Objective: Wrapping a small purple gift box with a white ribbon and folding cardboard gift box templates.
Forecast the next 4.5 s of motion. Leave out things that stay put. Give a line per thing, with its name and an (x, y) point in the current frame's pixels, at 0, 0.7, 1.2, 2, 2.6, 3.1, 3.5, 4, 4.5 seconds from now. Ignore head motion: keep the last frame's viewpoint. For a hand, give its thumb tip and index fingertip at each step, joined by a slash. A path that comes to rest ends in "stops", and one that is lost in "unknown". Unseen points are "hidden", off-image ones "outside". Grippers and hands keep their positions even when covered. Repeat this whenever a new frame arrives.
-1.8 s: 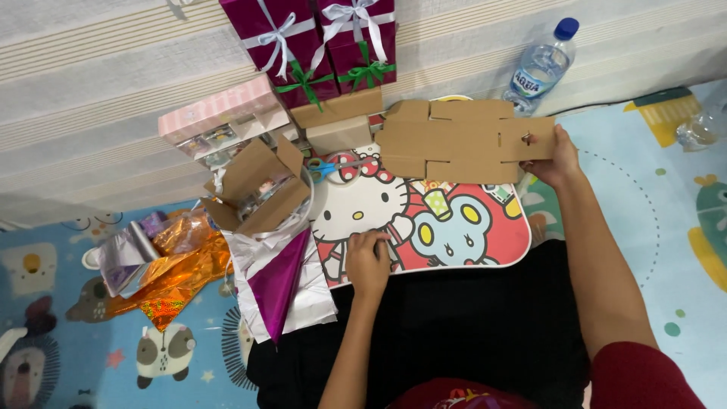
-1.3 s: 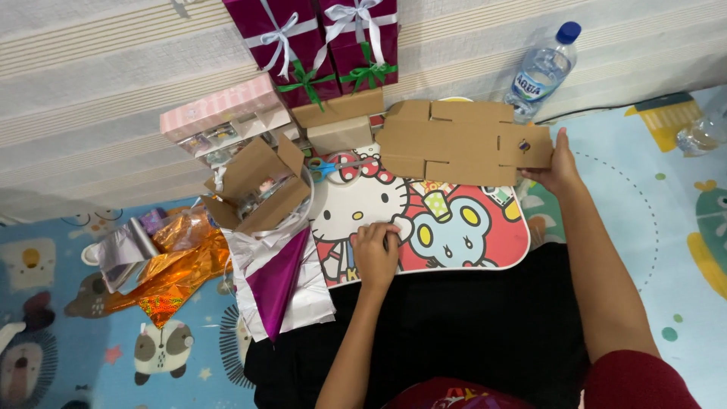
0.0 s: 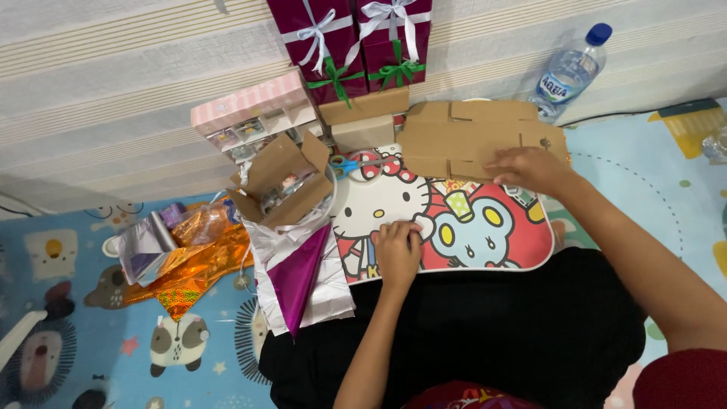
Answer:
brown cardboard box template: (482, 140) (472, 135) (419, 216) (400, 231) (394, 224) (394, 221) stops
left hand: (414, 233)/(420, 234) (414, 232)/(422, 233) (413, 231)/(397, 228) (405, 260)/(396, 224) (401, 254)/(394, 226) (407, 252)/(397, 223) (407, 251)/(397, 223) (417, 282)/(395, 221) (409, 282)/(395, 220)
right hand: (494, 180)/(491, 168) (511, 141)/(517, 135) (426, 235)/(419, 231) (410, 258)/(419, 231) (414, 258)/(410, 233) (412, 255)/(411, 229) (419, 259)/(412, 231) (425, 281)/(415, 230) (429, 278)/(414, 231)

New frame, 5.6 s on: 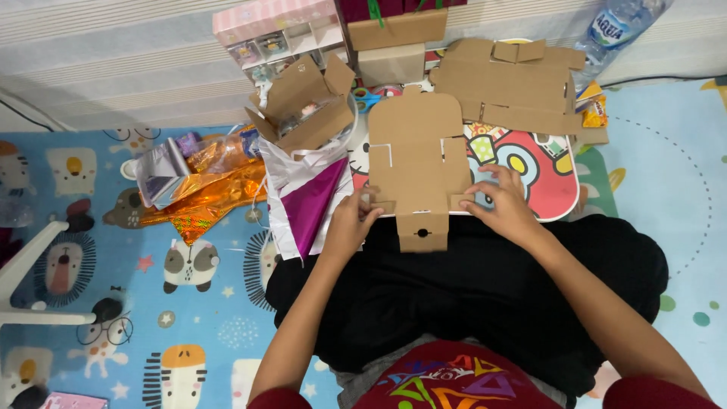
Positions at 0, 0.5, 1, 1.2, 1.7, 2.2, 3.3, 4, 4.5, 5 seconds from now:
brown cardboard box template: (418, 168) (419, 170) (417, 169) (413, 167) (416, 168) (413, 171) (413, 165) (415, 156) (418, 151) (416, 150)
left hand: (384, 213)/(373, 199) (380, 214)/(374, 144) (378, 214)/(374, 142) (374, 211)/(380, 166) (375, 203)/(384, 179) (380, 188)/(386, 192) (398, 224)/(400, 203) (400, 209)/(386, 180) (416, 213)/(411, 196) (409, 209)/(415, 193)
right hand: (465, 208)/(468, 192) (461, 213)/(472, 147) (463, 207)/(457, 179) (461, 206)/(452, 176) (456, 194)/(453, 184) (455, 216)/(450, 182) (442, 229)/(435, 205) (436, 203)/(449, 187) (424, 217)/(427, 199) (431, 210)/(425, 199)

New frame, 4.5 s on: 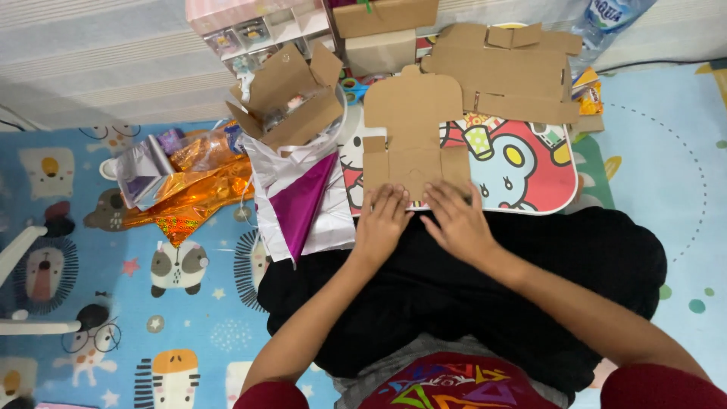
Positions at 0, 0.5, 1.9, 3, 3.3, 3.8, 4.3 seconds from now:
left hand: (414, 209)/(408, 191) (407, 206)/(412, 188) (405, 204)/(411, 191) (406, 196)/(408, 171) (410, 197)/(411, 186) (410, 208)/(411, 197) (415, 219)/(413, 201)
right hand: (422, 213)/(424, 194) (429, 205)/(423, 195) (429, 204)/(423, 195) (436, 192)/(431, 168) (438, 192)/(435, 184) (439, 202)/(434, 193) (435, 216)/(431, 202)

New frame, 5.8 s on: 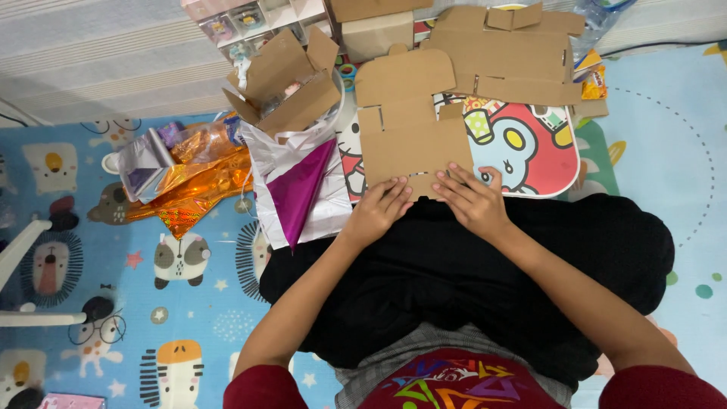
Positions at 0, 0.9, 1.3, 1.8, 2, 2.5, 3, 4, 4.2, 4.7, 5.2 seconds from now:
left hand: (412, 200)/(411, 186) (411, 200)/(412, 187) (411, 199)/(411, 186) (413, 198)/(412, 185) (412, 198)/(411, 184) (411, 196)/(412, 185) (409, 187)/(409, 180) (406, 187)/(405, 155) stops
right hand: (437, 193)/(432, 185) (439, 193)/(434, 185) (436, 195)/(434, 185) (434, 193)/(434, 183) (435, 193)/(434, 184) (440, 191)/(435, 185) (438, 184)/(435, 177) (437, 184)/(437, 154) stops

